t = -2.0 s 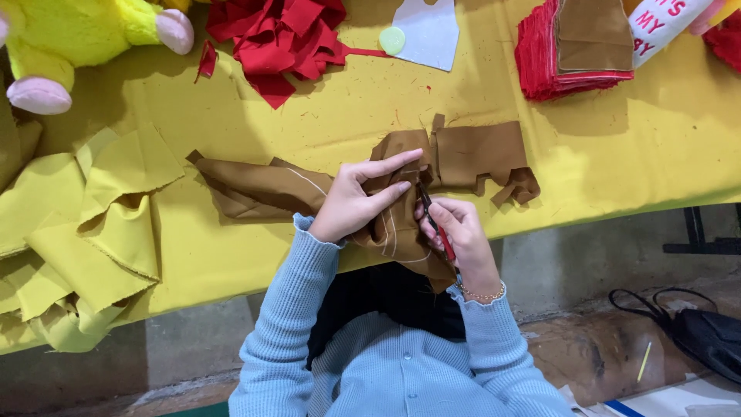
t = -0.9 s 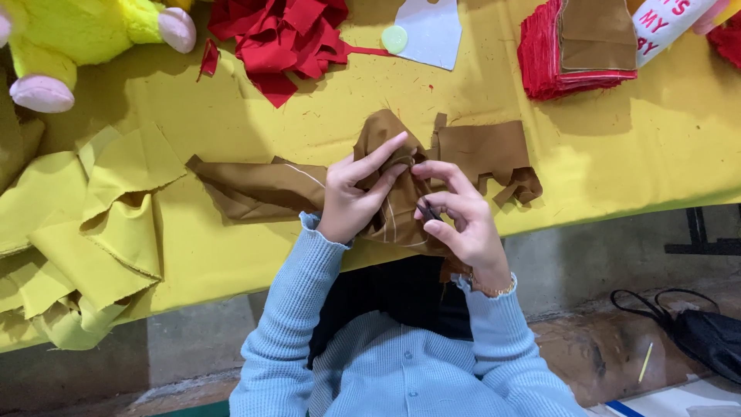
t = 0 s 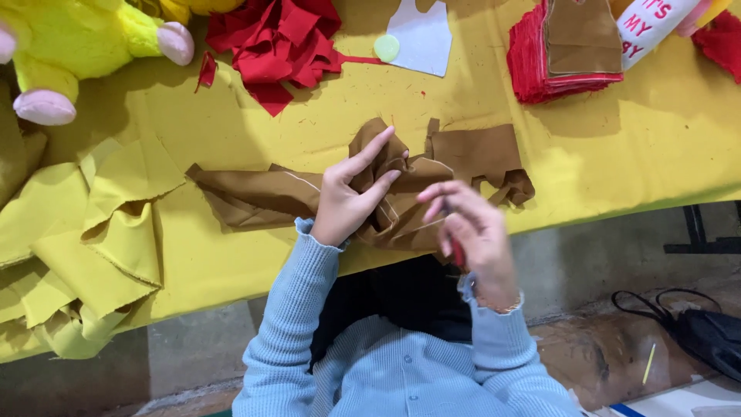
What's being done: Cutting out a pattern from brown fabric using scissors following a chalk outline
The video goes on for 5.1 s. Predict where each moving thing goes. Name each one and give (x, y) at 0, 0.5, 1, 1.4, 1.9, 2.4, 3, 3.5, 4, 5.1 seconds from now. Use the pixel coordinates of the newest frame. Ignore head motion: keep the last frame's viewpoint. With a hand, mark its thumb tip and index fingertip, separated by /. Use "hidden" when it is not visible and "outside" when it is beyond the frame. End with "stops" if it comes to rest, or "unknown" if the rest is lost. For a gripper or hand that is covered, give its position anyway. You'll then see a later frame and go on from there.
red-handled snip scissors: (452, 232) (428, 223) stops
left hand: (398, 173)/(391, 129) (408, 184)/(401, 133) (408, 187)/(404, 137) (410, 187)/(406, 137) (410, 187)/(406, 137) (408, 187)/(402, 139) (411, 187)/(409, 136) (412, 192)/(413, 142) stops
right hand: (449, 213)/(423, 215) (423, 202)/(407, 209) (426, 200)/(411, 211) stops

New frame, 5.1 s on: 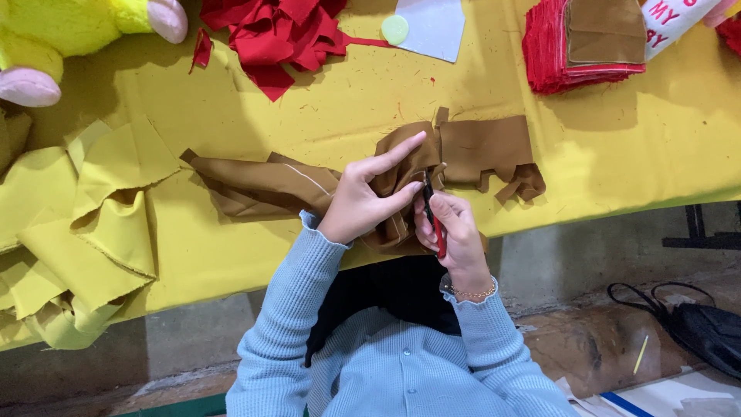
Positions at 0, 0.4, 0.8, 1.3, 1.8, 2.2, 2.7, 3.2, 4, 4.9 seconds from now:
red-handled snip scissors: (433, 215) (433, 215) (434, 215) (434, 217) (435, 220) (434, 218) (434, 218) (436, 221) (433, 220) (485, 232)
right hand: (435, 197)/(417, 209) (436, 197)/(417, 210) (436, 197)/(416, 211) (436, 196)/(418, 211) (441, 199)/(418, 213) (437, 197)/(417, 211) (436, 197)/(417, 214) (439, 201)/(418, 213) (436, 200)/(418, 215) (482, 238)/(461, 221)

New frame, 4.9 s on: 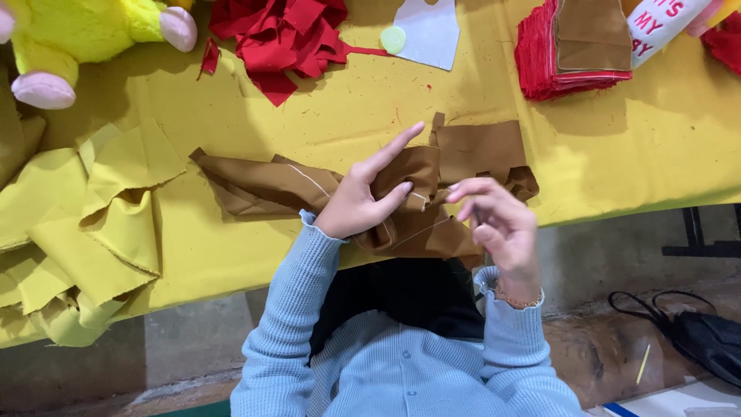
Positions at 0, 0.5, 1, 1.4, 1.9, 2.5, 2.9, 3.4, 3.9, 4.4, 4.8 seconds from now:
brown fabric with chalk outlines: (382, 191) (380, 199) (355, 195) (366, 193) (360, 187) (350, 182) (350, 178) (347, 177) stops
red-handled snip scissors: (479, 229) (443, 226) (458, 235) (457, 224) (441, 216) (416, 218) (423, 219) (435, 223) (420, 247) (416, 242) (423, 242)
left hand: (410, 185)/(419, 126) (365, 192)/(363, 196) (376, 232)/(373, 232) (368, 221)/(351, 199) (391, 199)/(373, 168) (379, 179)/(356, 160) (407, 197)/(376, 162) (404, 195)/(374, 154) (380, 177)/(361, 152) stops
right hand: (477, 235)/(457, 220) (446, 214)/(417, 215) (482, 214)/(450, 238) (478, 216)/(434, 207) (445, 201)/(425, 189) (414, 210)/(396, 196) (427, 207)/(409, 197) (439, 207)/(417, 201) (411, 230)/(393, 236) (414, 226)/(397, 240) (416, 221)/(405, 243)

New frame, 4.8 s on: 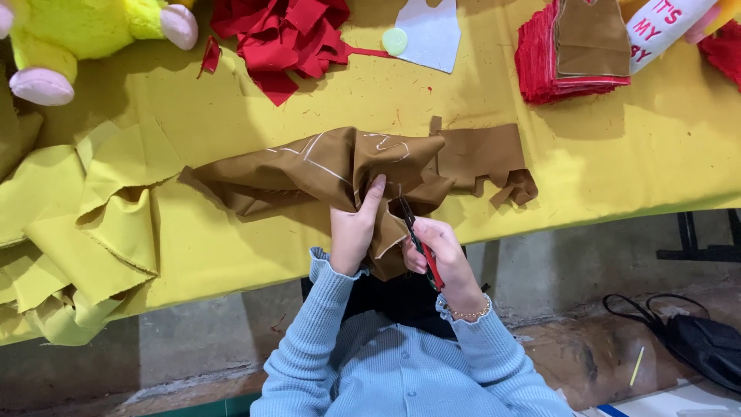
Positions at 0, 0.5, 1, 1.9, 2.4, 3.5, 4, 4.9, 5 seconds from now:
red-handled snip scissors: (421, 243) (422, 236) (420, 232) (430, 230) stops
left hand: (383, 181)/(360, 154) (382, 177)/(358, 153) (382, 175)/(358, 150) (410, 190)/(380, 158) (418, 198)/(388, 163) (425, 200)/(387, 164) (427, 201)/(385, 164) (419, 207)/(385, 168) (409, 197)/(376, 163)
right hand: (415, 222)/(403, 244) (420, 209)/(408, 233) (418, 213)/(406, 232) (431, 208)/(415, 231) stops

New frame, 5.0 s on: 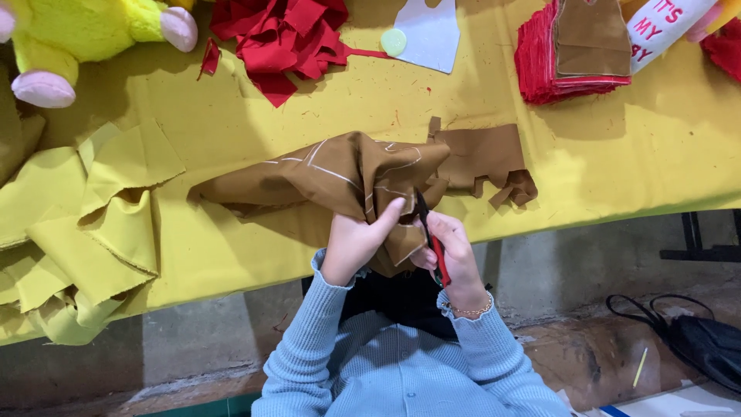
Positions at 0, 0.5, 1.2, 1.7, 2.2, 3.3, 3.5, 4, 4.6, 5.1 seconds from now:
brown fabric with chalk outlines: (350, 182) (339, 179) (344, 188) (350, 185) (376, 183) (360, 187) stops
red-handled snip scissors: (431, 236) (428, 258) (451, 216) (463, 205) (488, 205) (446, 215) (452, 232) (416, 259) stops
left hand: (407, 199)/(375, 165) (367, 180)/(350, 146) (334, 144)/(325, 147) (347, 186)/(353, 175) (313, 173)/(316, 149) (380, 212)/(354, 186) (364, 205)/(349, 188) (376, 218)/(355, 194) (381, 227)/(367, 200) (383, 234)/(373, 209)
right hand: (431, 213)/(417, 235) (424, 254)/(409, 267) (440, 198)/(430, 205) (459, 177)/(450, 185) (487, 176)/(478, 183) (438, 197)/(429, 206) (444, 210)/(429, 209) (406, 241)/(396, 262) (401, 238)/(397, 264) (404, 242)/(400, 268)

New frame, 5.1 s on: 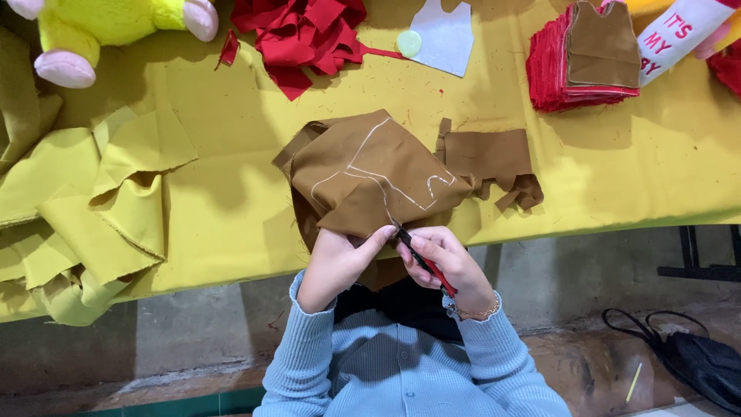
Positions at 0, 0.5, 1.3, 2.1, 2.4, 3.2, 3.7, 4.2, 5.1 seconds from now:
brown fabric with chalk outlines: (366, 183) (366, 183) (369, 181) (372, 177) (374, 177) (374, 177) (376, 178) stops
left hand: (392, 229)/(383, 203) (392, 223)/(386, 210) (401, 229)/(394, 221) (401, 226)/(397, 211) (405, 221)/(402, 205) (408, 224)/(401, 204) (413, 235)/(404, 217) (411, 213)/(406, 201) (412, 213)/(400, 184)
right hand: (412, 237)/(407, 263) (412, 239)/(408, 266) (414, 237)/(408, 264) (413, 229)/(407, 255) (416, 227)/(407, 251) (421, 225)/(413, 250) (423, 228)/(414, 251) (425, 224)/(417, 247) (426, 222)/(415, 246)

